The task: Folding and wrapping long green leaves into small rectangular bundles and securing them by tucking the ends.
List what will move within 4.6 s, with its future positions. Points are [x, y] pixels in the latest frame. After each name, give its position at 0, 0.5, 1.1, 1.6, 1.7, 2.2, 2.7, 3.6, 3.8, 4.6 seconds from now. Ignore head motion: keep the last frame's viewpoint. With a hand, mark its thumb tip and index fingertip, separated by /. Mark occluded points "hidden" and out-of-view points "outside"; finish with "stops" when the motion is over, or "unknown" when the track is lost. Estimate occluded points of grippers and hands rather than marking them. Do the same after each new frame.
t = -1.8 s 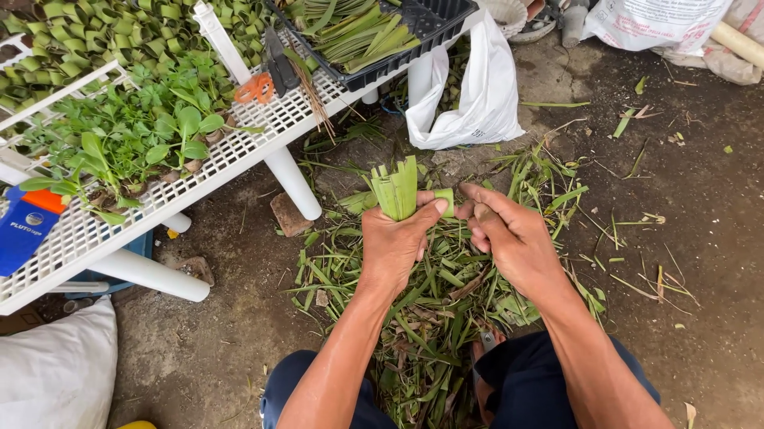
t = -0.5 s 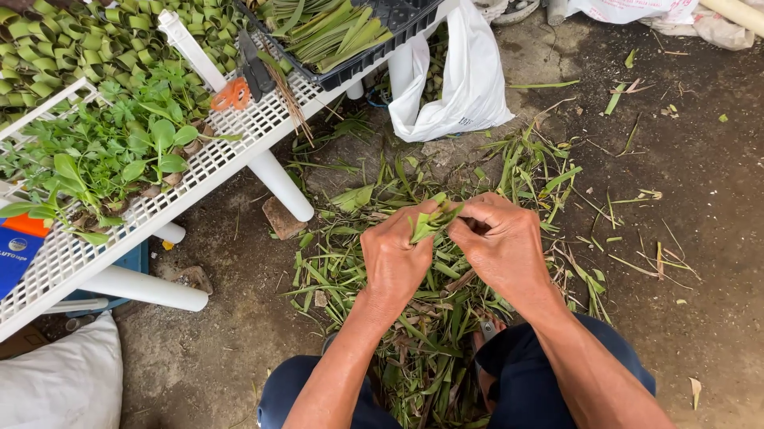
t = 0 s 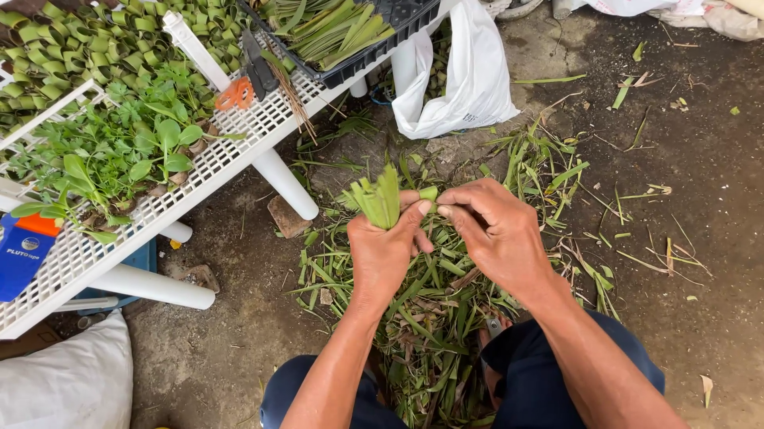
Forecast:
bundle of green leaf strips: [380, 201] [392, 225] [399, 213] [401, 209] [420, 217] [434, 221] [226, 176] [343, 146] [356, 188] [372, 214]
green leaf strip: [429, 194] [438, 222] [446, 203] [428, 189] [430, 191] [433, 193] [267, 131] hidden hidden hidden
left hand: [425, 207]/[426, 199] [437, 233]/[434, 223] [446, 224]/[445, 208] [415, 204]/[416, 191] [410, 209]/[423, 200] [409, 206]/[422, 200] [254, 140]/[289, 162] [364, 141]/[372, 126] [383, 182]/[386, 178] [414, 214]/[422, 223]
right hand: [451, 209]/[435, 200] [457, 224]/[442, 218] [460, 213]/[450, 204] [443, 200]/[433, 195] [445, 203]/[428, 200] [455, 235]/[437, 203] [462, 163]/[460, 161] [477, 194]/[466, 191] [470, 187]/[477, 174] [442, 176]/[427, 179]

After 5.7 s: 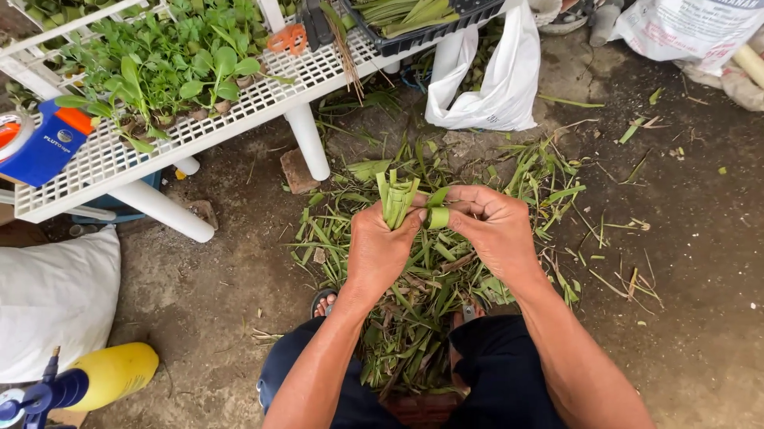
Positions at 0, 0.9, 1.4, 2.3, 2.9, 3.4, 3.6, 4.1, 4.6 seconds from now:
bundle of green leaf strips: [395, 200] [393, 197] [373, 182] [380, 186] [387, 194] [401, 202] [394, 199] [388, 190] [393, 196]
green leaf strip: [438, 214] [435, 215] [422, 195] [430, 195] [433, 191] [439, 193] [437, 189] [438, 200] [442, 209]
left hand: [421, 213]/[423, 202] [434, 223]/[423, 221] [423, 197]/[421, 191] [425, 202]/[421, 190] [426, 206]/[425, 193] [434, 207]/[435, 196] [431, 207]/[430, 197] [436, 210]/[437, 199] [434, 218]/[435, 209]
right hand: [439, 214]/[446, 196] [445, 210]/[441, 203] [465, 206]/[448, 179] [447, 216]/[439, 198] [444, 213]/[441, 197] [447, 213]/[442, 201] [450, 210]/[441, 196] [459, 203]/[449, 193] [462, 214]/[447, 203]

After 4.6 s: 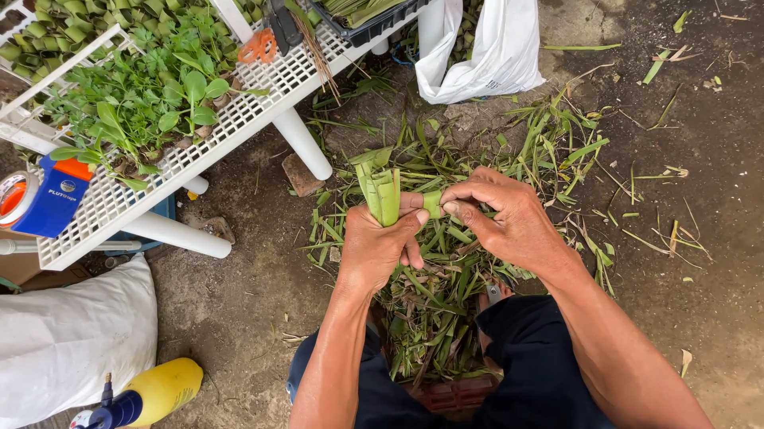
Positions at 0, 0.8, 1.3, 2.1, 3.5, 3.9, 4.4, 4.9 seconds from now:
bundle of green leaf strips: [381, 197] [382, 199] [414, 211] [443, 237] [176, 81] [319, 178] [365, 192] [406, 193]
green leaf strip: [433, 204] [432, 207] [434, 188] [448, 194] hidden hidden hidden hidden
left hand: [427, 214]/[428, 203] [421, 222]/[428, 208] [424, 211]/[429, 198] [423, 230]/[452, 201] [189, 40]/[196, 46] [321, 161]/[331, 143] [380, 187]/[389, 176] [439, 198]/[438, 196]
right hand: [454, 206]/[436, 198] [446, 211]/[435, 208] [448, 202]/[443, 196] [457, 207]/[437, 206] [451, 204]/[438, 200] [436, 198]/[429, 190] [437, 162]/[432, 153] [438, 181]/[438, 182]

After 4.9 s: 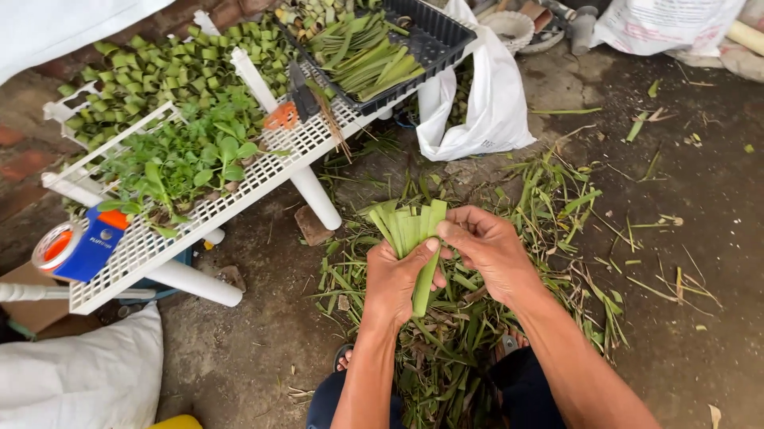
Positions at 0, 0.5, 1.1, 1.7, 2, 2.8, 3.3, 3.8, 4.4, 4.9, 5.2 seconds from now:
bundle of green leaf strips: [411, 236] [387, 258] [330, 258] [406, 242] [422, 252] [404, 264] [393, 256] [395, 248] [386, 244] [400, 261] [400, 261]
green leaf strip: hidden hidden hidden [449, 261] [469, 256] [446, 271] [420, 278] [428, 254] [418, 266] [456, 279] [454, 277]
left hand: [440, 239]/[440, 238] [400, 238]/[414, 235] [336, 238]/[344, 228] [451, 247]/[447, 242] [447, 242]/[455, 256] [439, 264]/[450, 271] [421, 251]/[437, 258] [425, 244]/[434, 256] [437, 258]/[433, 265] [446, 280]/[440, 275] [440, 275]/[442, 279]
right hand: [438, 225]/[439, 226] [443, 216]/[437, 221] [400, 338]/[382, 305] [449, 244]/[447, 245] [463, 234]/[464, 241] [445, 250]/[441, 250] [421, 275]/[409, 268] [431, 254]/[422, 249] [442, 237]/[430, 215] [466, 235]/[454, 231] [476, 234]/[460, 231]

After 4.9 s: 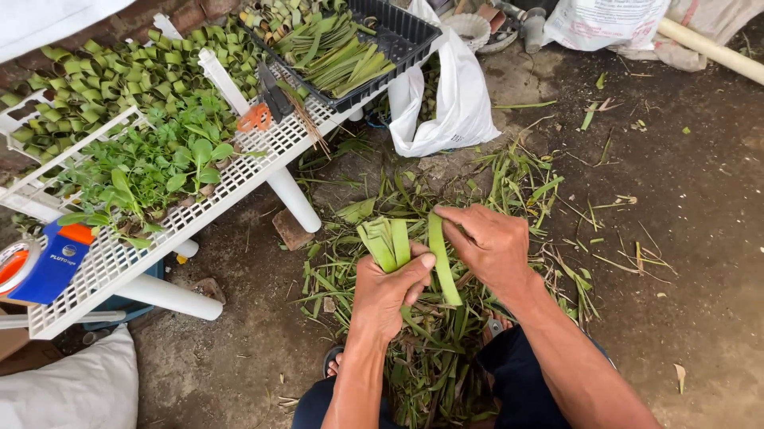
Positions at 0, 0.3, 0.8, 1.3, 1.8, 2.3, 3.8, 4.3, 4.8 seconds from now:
bundle of green leaf strips: [387, 245] [386, 247] [394, 239] [388, 237] [399, 239] [402, 235] [379, 237] [382, 234] [391, 235]
green leaf strip: [442, 259] [441, 257] [444, 229] [442, 229] [448, 233] [445, 240] [429, 236] [426, 227] [434, 229]
left hand: [433, 260]/[427, 256] [426, 257]/[428, 261] [441, 244]/[438, 244] [426, 239]/[419, 212] [433, 239]/[437, 223] [444, 244]/[437, 232] [426, 244]/[420, 237] [429, 236]/[418, 225] [431, 238]/[427, 228]
right hand: [448, 215]/[437, 212] [457, 214]/[443, 211] [459, 213]/[449, 207] [442, 231]/[445, 227] [446, 232]/[451, 220] [453, 231]/[453, 226] [452, 221]/[436, 212] [443, 248]/[432, 226] [453, 246]/[439, 229]

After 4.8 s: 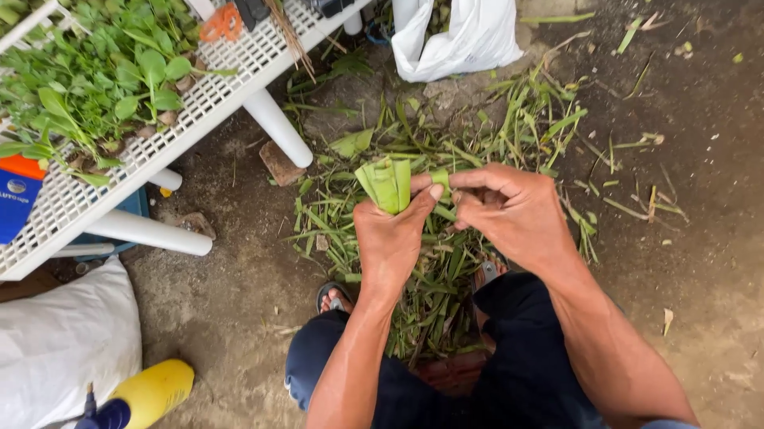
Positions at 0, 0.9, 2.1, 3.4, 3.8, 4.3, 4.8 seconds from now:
bundle of green leaf strips: [387, 186] [368, 188] [369, 185] [366, 183] [362, 187] [393, 198] [377, 201]
green leaf strip: [439, 180] [417, 175] [425, 194] [419, 195] [418, 187] [398, 170] [393, 177]
left hand: [435, 191]/[430, 178] [413, 194]/[412, 179] [414, 209]/[414, 193] [412, 210]/[411, 198] [411, 212]/[415, 190] [386, 195]/[394, 179] [371, 197]/[385, 185]
right hand: [460, 202]/[445, 181] [432, 192]/[426, 174] [443, 199]/[434, 195] [434, 202]/[424, 199] [436, 195]/[427, 190] [415, 182]/[406, 172] [397, 192]/[395, 191]

